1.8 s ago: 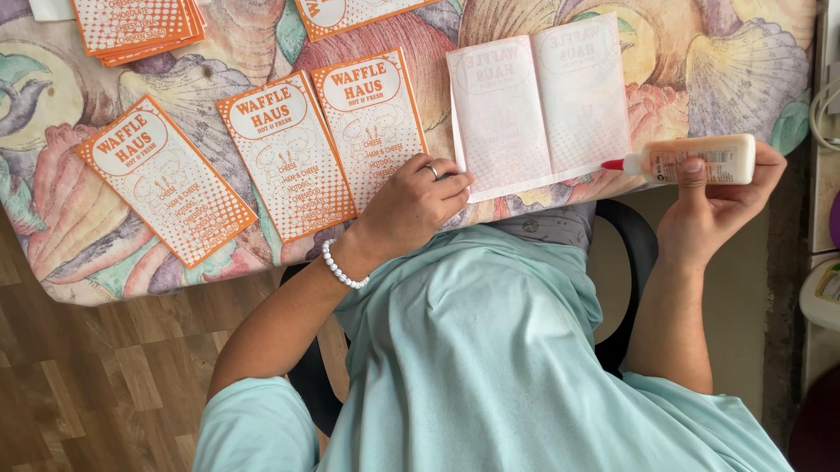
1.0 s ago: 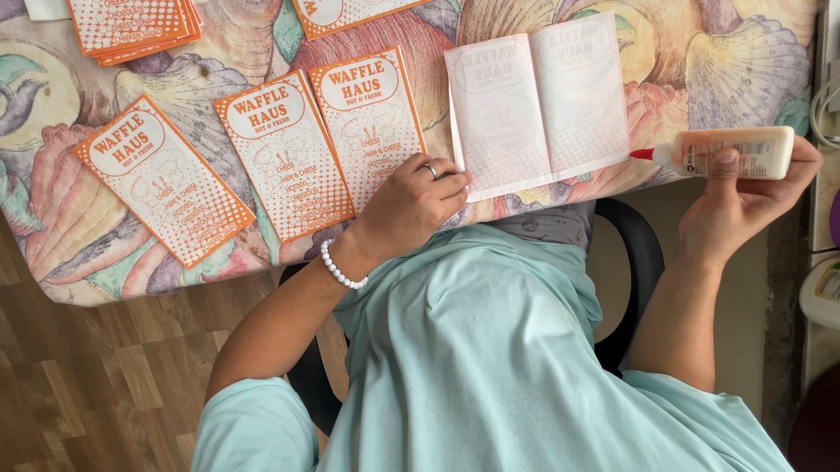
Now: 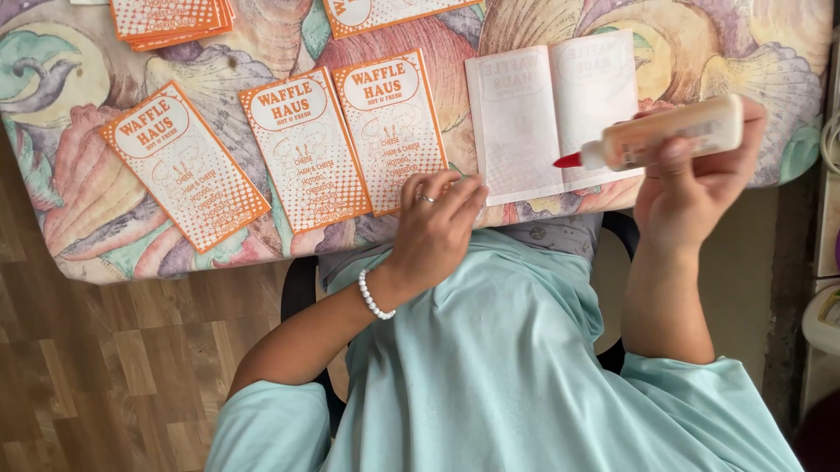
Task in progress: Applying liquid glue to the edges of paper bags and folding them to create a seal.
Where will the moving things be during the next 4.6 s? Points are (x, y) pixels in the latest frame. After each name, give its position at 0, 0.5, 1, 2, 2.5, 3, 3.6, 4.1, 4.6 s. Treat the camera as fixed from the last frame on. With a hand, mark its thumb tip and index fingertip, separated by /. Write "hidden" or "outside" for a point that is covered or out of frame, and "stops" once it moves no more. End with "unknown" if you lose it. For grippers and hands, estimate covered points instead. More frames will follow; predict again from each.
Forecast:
glue bottle with red nozzle: (667, 135) (553, 155) (529, 163) (505, 129) (485, 100) (477, 65) (476, 14) outside outside
orange and white Waffle Haus paper bag: (554, 118) (549, 114) (550, 116) (547, 116) (544, 117) (530, 125) (531, 120) (533, 118) (545, 117)
left hand: (471, 201)/(485, 190) (477, 213)/(486, 204) (470, 224)/(481, 215) (466, 224)/(480, 211) (464, 225)/(477, 210) (465, 225)/(474, 212) (464, 225)/(474, 212) (463, 225)/(473, 212) (463, 217)/(475, 211)
right hand: (676, 143)/(715, 114) (559, 164)/(594, 129) (535, 174)/(565, 140) (511, 143)/(545, 105) (507, 114)/(539, 73) (503, 74)/(537, 33) (503, 15)/outside outside outside

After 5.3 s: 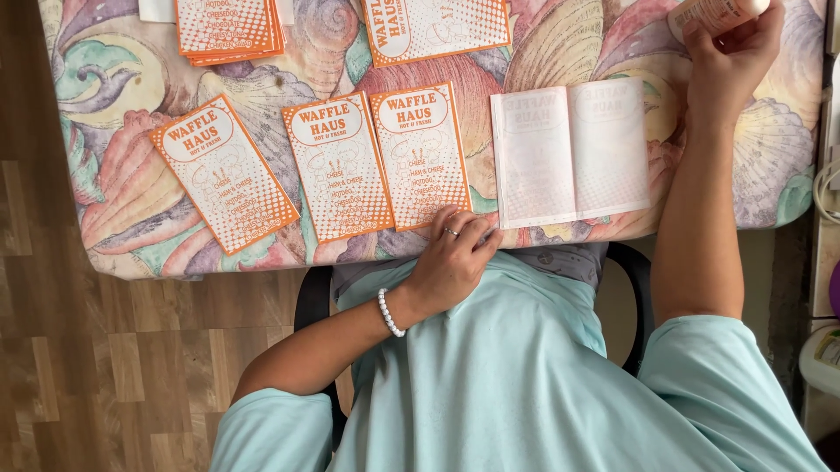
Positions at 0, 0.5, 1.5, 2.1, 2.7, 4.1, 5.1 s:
glue bottle with red nozzle: (715, 12) (710, 30) stops
orange and white Waffle Haus paper bag: (571, 153) (567, 156) (552, 149) (524, 152) stops
right hand: (691, 26)/(735, 17) (691, 123)/(703, 119) (680, 176)/(619, 167) (542, 217)/(531, 211) (524, 225)/(515, 226) (555, 255)/(542, 220) (597, 217)/(581, 181)

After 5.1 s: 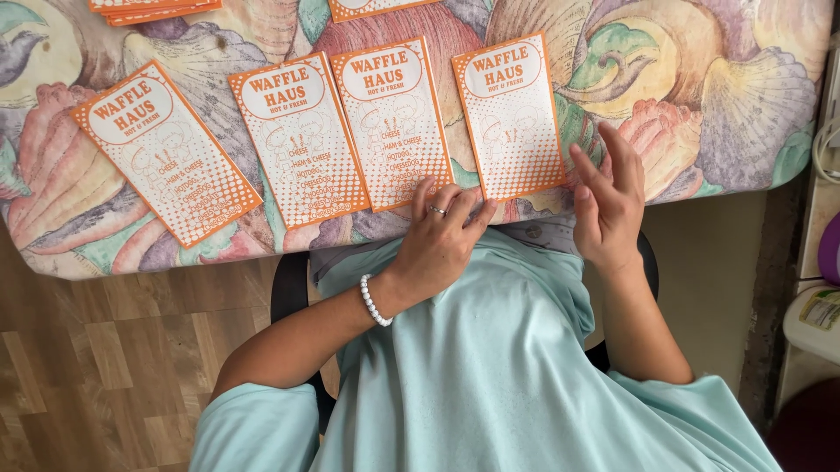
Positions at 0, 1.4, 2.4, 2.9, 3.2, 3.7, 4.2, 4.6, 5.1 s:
orange and white Waffle Haus paper bag: (509, 118) (531, 128) (553, 141) (530, 162) (518, 166) (514, 181) (544, 183) (550, 154) (544, 132)
left hand: (476, 219)/(494, 204) (482, 144)/(448, 83) (509, 158)/(507, 147) (499, 163)/(498, 157) (504, 167)/(498, 164) (497, 174)/(494, 171) (487, 163)/(484, 163) (490, 128)/(488, 128) (505, 144)/(503, 95)
right hand: (588, 186)/(570, 146) (605, 76)/(635, 50) (563, 128)/(588, 85) (522, 161)/(540, 150) (517, 159)/(530, 154) (508, 173)/(515, 168) (559, 162)/(564, 153) (610, 121)/(602, 117) (560, 107)/(559, 69)

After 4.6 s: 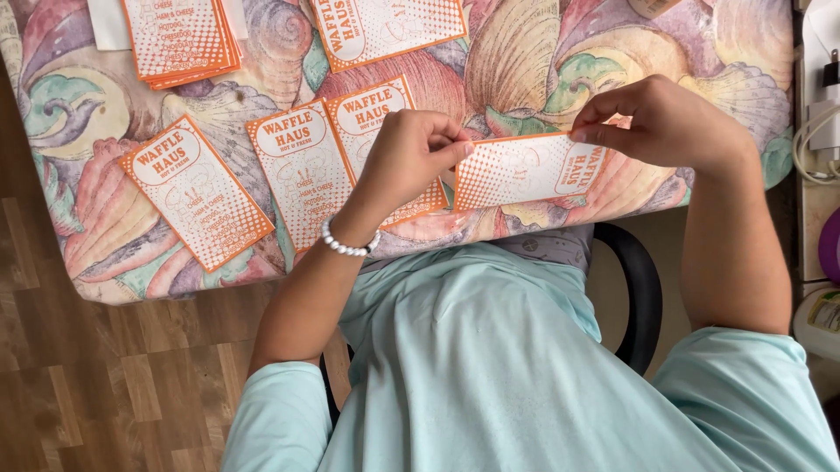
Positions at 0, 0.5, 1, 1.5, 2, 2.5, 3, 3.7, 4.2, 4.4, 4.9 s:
orange and white Waffle Haus paper bag: (530, 169) (525, 150) (525, 150) (535, 150) (534, 148) (527, 150) (542, 149) (529, 150) stops
left hand: (472, 149)/(471, 150) (491, 164)/(485, 120) (492, 159)/(477, 114) (482, 156)/(477, 116) (483, 157)/(476, 115) (476, 157)/(477, 115) (535, 152)/(537, 105) (477, 156)/(480, 114) stops
right hand: (584, 136)/(577, 134) (538, 127)/(532, 94) (502, 154)/(500, 113) (565, 146)/(562, 111) (571, 139)/(574, 100) (538, 140)/(526, 114) (560, 142)/(551, 113) (491, 161)/(483, 118) (493, 154)/(483, 118) (492, 155)/(482, 118) (557, 132)/(547, 109)

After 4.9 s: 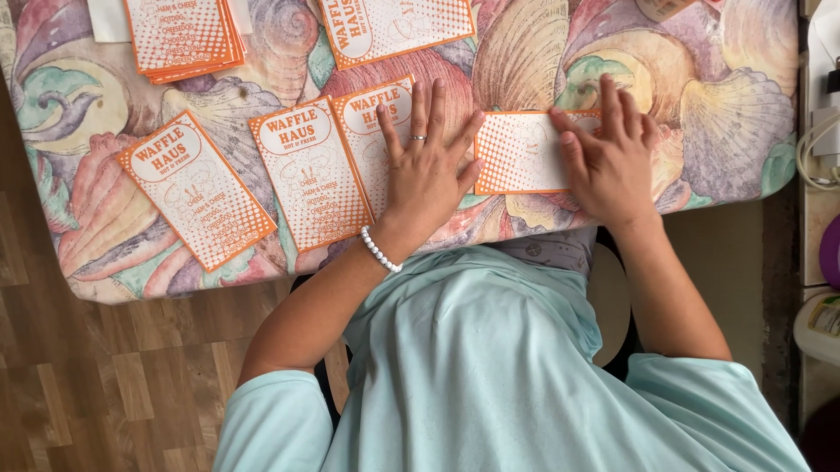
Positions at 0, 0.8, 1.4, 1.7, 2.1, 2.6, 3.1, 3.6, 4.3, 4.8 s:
orange and white Waffle Haus paper bag: (537, 152) (538, 152) (541, 164) (552, 177) (575, 128) (538, 98) (524, 111) (505, 93) (541, 188) (555, 215)
left hand: (483, 162)/(486, 110) (482, 148)/(484, 110) (465, 131)/(490, 139) (493, 163)/(508, 140) (517, 135)/(514, 130) (494, 106)/(485, 106) (476, 116)/(467, 110) (466, 111)/(454, 113) (467, 183)/(483, 174) (470, 204)/(494, 201)
right hand: (563, 135)/(552, 112) (607, 128)/(620, 97) (592, 128)/(607, 87) (580, 160)/(601, 132) (618, 147)/(666, 36) (558, 122)/(635, 14) (562, 147)/(630, 42) (531, 109)/(541, 111) (590, 157)/(574, 124) (614, 168)/(601, 138)

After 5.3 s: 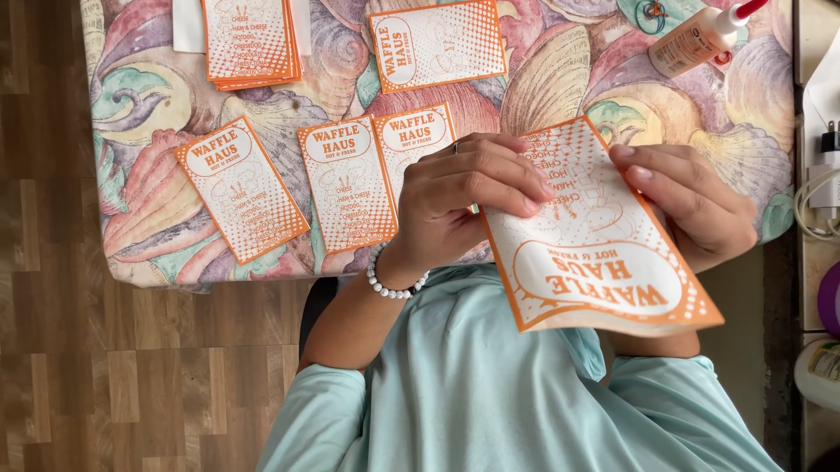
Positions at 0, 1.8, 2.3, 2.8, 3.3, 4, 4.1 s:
orange and white Waffle Haus paper bag: (593, 228) hidden (433, 48) (443, 44) stops
orange and white Waffle Haus paper bag: (411, 152) (411, 152) (411, 152) (411, 152) (411, 152) (451, 191) (457, 193)
left hand: (516, 204)/(530, 211) (362, 152)/(355, 141) (383, 112)/(383, 81) (370, 85)/(375, 103) (408, 111)/(398, 97) (420, 175)/(415, 130) (429, 163)/(430, 143)

